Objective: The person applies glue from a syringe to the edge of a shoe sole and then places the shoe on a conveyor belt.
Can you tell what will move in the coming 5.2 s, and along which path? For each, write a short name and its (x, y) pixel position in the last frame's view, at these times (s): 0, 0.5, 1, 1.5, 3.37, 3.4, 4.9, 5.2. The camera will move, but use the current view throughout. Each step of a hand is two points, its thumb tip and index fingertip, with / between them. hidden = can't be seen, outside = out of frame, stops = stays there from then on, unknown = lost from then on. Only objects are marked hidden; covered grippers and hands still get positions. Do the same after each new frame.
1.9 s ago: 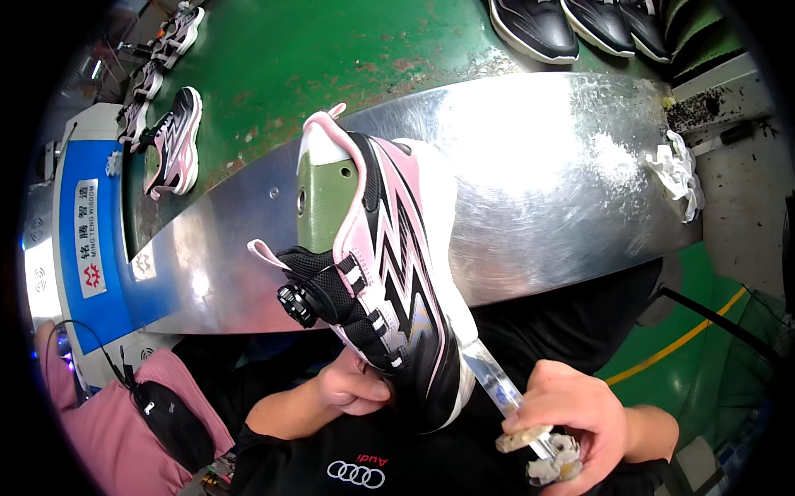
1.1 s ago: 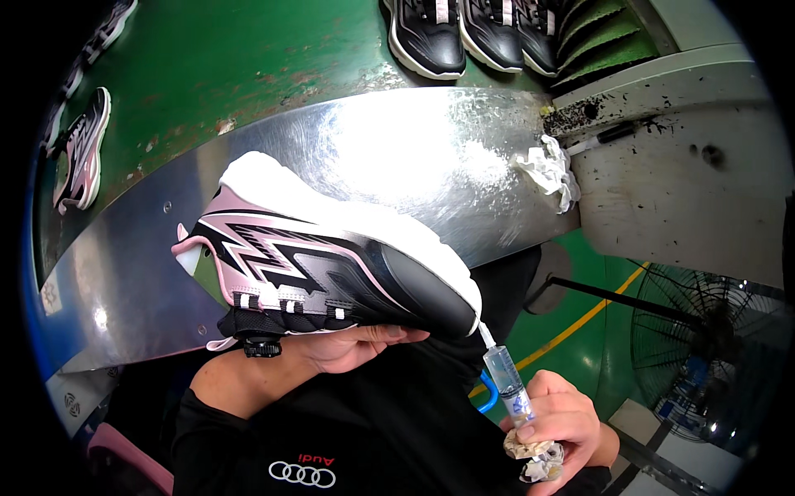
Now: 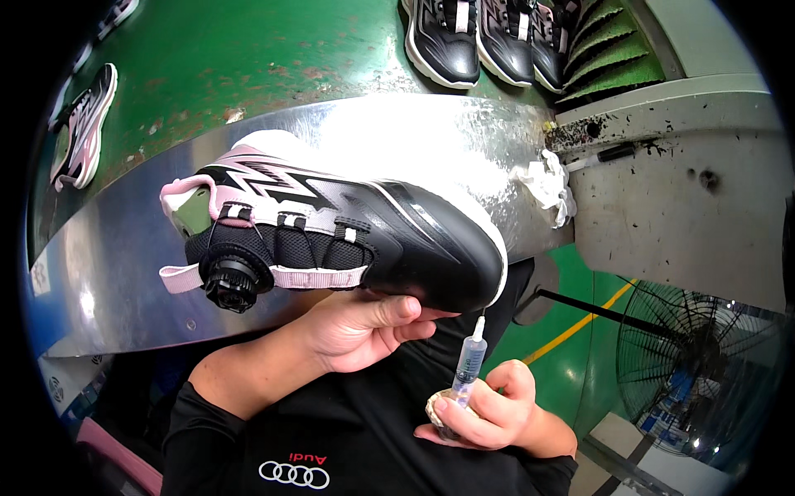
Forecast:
clear glue syringe: (465, 378) (466, 368) (502, 292) (466, 208) (494, 224) (497, 223) (427, 288) (404, 289)
black and pink sneaker: (342, 236) (341, 222) (275, 269) (321, 71) (393, 11) stops
black and pink sneaker: (84, 129) (84, 129) (84, 129) (84, 129) (84, 129) (84, 129) (185, 287) (169, 296)
left hand: (406, 308)/(433, 281) (415, 298)/(442, 266) (304, 369)/(341, 316) (291, 139)/(310, 117) (107, 214)/(106, 176) (108, 189)/(109, 160) (254, 272)/(221, 136) (253, 292)/(221, 156)
right hand: (431, 412)/(435, 405) (434, 405)/(439, 395) (440, 363)/(488, 311) (421, 265)/(460, 211) (455, 277)/(486, 228) (460, 277)/(490, 227) (654, 390)/(507, 331) (654, 390)/(476, 336)

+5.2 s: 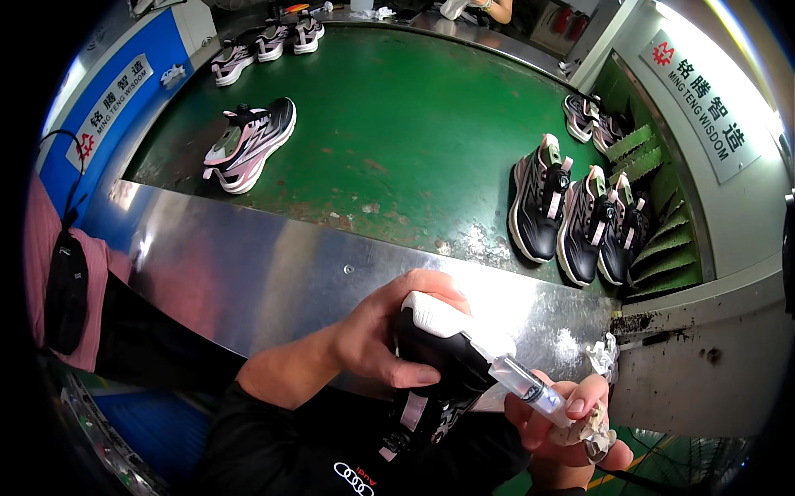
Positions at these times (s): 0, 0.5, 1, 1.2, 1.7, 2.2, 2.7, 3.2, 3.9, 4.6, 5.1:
clear glue syringe: (543, 398) (537, 397) (534, 388) (527, 387) (510, 390) (491, 415) (481, 433) (476, 433) (465, 418) (444, 412) (451, 421)
black and pink sneaker: (445, 370) (432, 359) (426, 346) (417, 336) (408, 320) (399, 314) (396, 316) (390, 315) (346, 320) (327, 337) (357, 356)
left hand: (431, 381)/(455, 297) (422, 368)/(443, 278) (409, 338)/(433, 255) (406, 322)/(424, 233) (397, 279)/(433, 233) (366, 239)/(410, 227) (369, 217)/(406, 216) (366, 206)/(398, 212) (295, 223)/(318, 225) (249, 335)/(264, 316) (316, 432)/(332, 378)
right hand: (638, 453)/(572, 416) (624, 464)/(563, 411) (601, 465)/(559, 400) (588, 468)/(550, 402) (565, 468)/(525, 402) (539, 489)/(501, 430) outside/(493, 446) outside/(484, 449) (472, 490)/(468, 432) (444, 486)/(447, 427) (451, 495)/(455, 438)

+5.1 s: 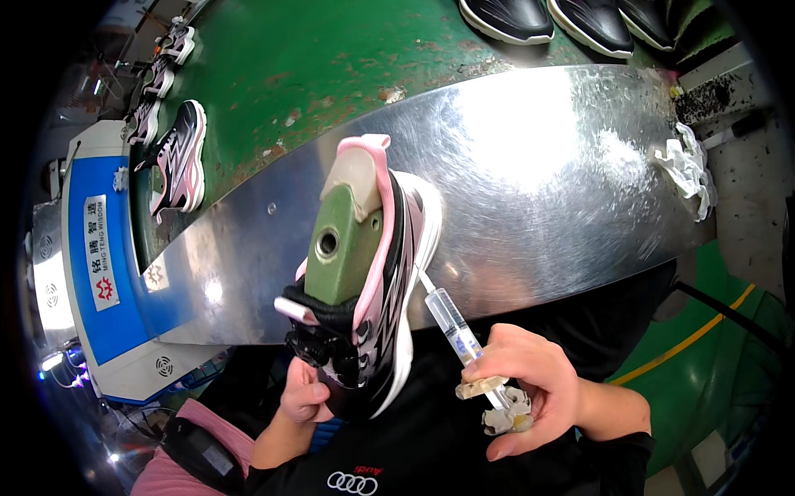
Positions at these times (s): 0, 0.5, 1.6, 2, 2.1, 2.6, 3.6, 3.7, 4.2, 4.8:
clear glue syringe: (463, 343) (496, 419) (598, 431) (587, 419) (583, 415) (576, 396) (580, 189) (597, 183) (591, 189) (584, 194)
black and pink sneaker: (363, 279) (366, 292) (443, 260) (448, 252) (447, 249) (444, 235) (366, 246) (405, 130) outside outside
black and pink sneaker: (178, 159) (178, 159) (178, 159) (178, 159) (178, 159) (178, 159) (178, 159) (178, 159) (178, 159) (189, 142)
left hand: (326, 396)/(340, 321) (373, 408)/(408, 333) (508, 338)/(530, 301) (520, 326)/(541, 286) (514, 323)/(539, 293) (515, 321)/(546, 290) (351, 361)/(380, 269) (384, 234)/(400, 162) (204, 187)/(224, 181) (169, 193)/(173, 198)
right hand: (483, 452)/(465, 376) outside/(501, 466) outside/(567, 481) (530, 478)/(557, 452) (527, 469)/(557, 445) (534, 430)/(540, 424) (539, 263)/(572, 203) (550, 256)/(586, 198) (547, 262)/(579, 204) (544, 257)/(575, 207)

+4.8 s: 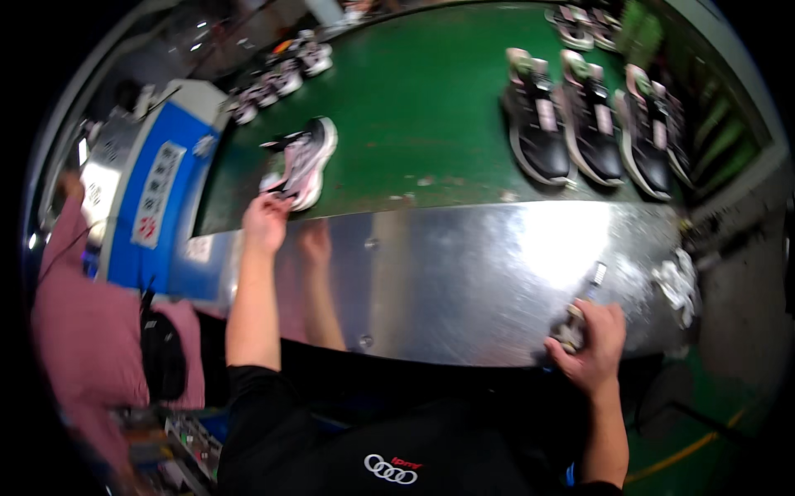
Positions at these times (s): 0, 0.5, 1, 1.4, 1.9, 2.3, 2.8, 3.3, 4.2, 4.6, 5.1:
clear glue syringe: (586, 298) (581, 304) (625, 317) (618, 344) (595, 338) (530, 339) (510, 333) (508, 328) (528, 335) (527, 363) (528, 392)
black and pink sneaker: (299, 165) (367, 253) (400, 269) (406, 264) (449, 288) (472, 321) (476, 330) (470, 320) (432, 281) stops
left hand: (266, 195)/(269, 201) (323, 309)/(339, 332) (330, 216)/(337, 218) (370, 195)/(372, 187) (399, 255)/(414, 192) (419, 315)/(423, 227) (421, 333)/(423, 241) (416, 320)/(414, 233) (380, 241)/(425, 198) (376, 223)/(417, 189) (359, 205)/(411, 190)
right hand: (549, 340)/(578, 305) (545, 349)/(572, 310) (591, 366)/(624, 318) (584, 389)/(614, 344) (622, 466)/(611, 355) (667, 435)/(555, 361) (627, 440)/(540, 349) (631, 453)/(528, 349) (587, 440)/(536, 355) (565, 459)/(531, 383) (555, 480)/(534, 412)

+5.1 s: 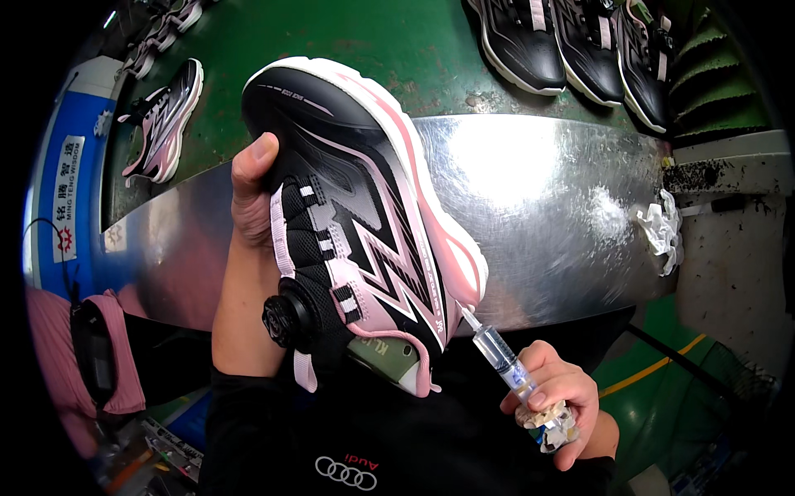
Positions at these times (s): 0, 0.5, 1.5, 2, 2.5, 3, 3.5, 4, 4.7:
clear glue syringe: (513, 373) (512, 366) (473, 336) (476, 356) (505, 431) (569, 465) (567, 447) (553, 431) (543, 410)
black and pink sneaker: (363, 229) (359, 238) (331, 264) (375, 282) (386, 296) (437, 292) (463, 284) (479, 270) (493, 268)
left hand: (236, 137)/(317, 98) (242, 136)/(282, 123) (225, 292)/(241, 269) (319, 398)/(337, 320) (371, 414)/(416, 348) (465, 386)/(500, 356) (505, 357)/(531, 331) (520, 355)/(546, 326) (515, 330)/(544, 312)
right hand: (557, 474)/(526, 402) (544, 458)/(516, 390) (482, 431)/(478, 361) (480, 461)/(479, 386) outside/(508, 463) outside outside/(538, 486) (504, 464)/(521, 454) (507, 459)/(524, 445)

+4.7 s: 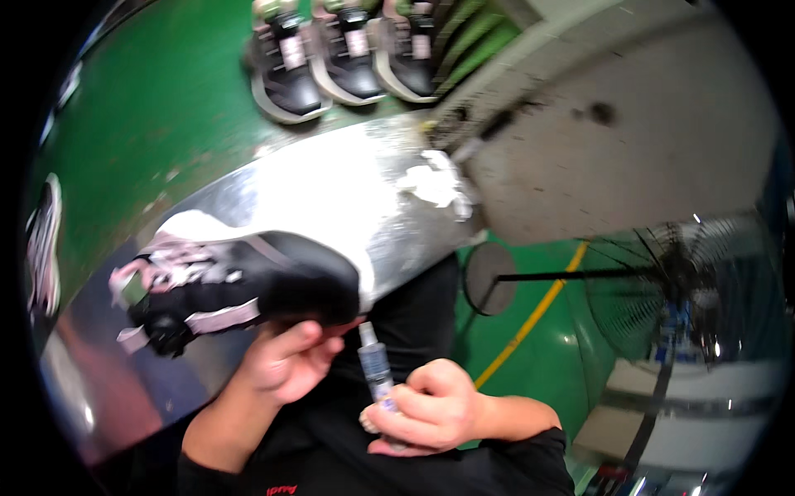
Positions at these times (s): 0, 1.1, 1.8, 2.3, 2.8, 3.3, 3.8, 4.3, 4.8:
clear glue syringe: (379, 378) (358, 223) (359, 225) (356, 231) (389, 238) (391, 263) (309, 272) (208, 325) (199, 322)
black and pink sneaker: (242, 279) (227, 76) (249, 83) stops
black and pink sneaker: (43, 248) (43, 248) (50, 239) (71, 289) (151, 280) (177, 251) (208, 294) (225, 322) (224, 321)
left hand: (301, 322)/(324, 298) (213, 113)/(227, 121) unknown
right hand: (383, 433)/(377, 413) (335, 272)/(348, 229) (333, 280)/(352, 234) (334, 277)/(351, 232) (369, 292)/(384, 239) (377, 320)/(389, 263) (466, 398)/(336, 278) (411, 398)/(212, 343) (396, 417)/(209, 349)

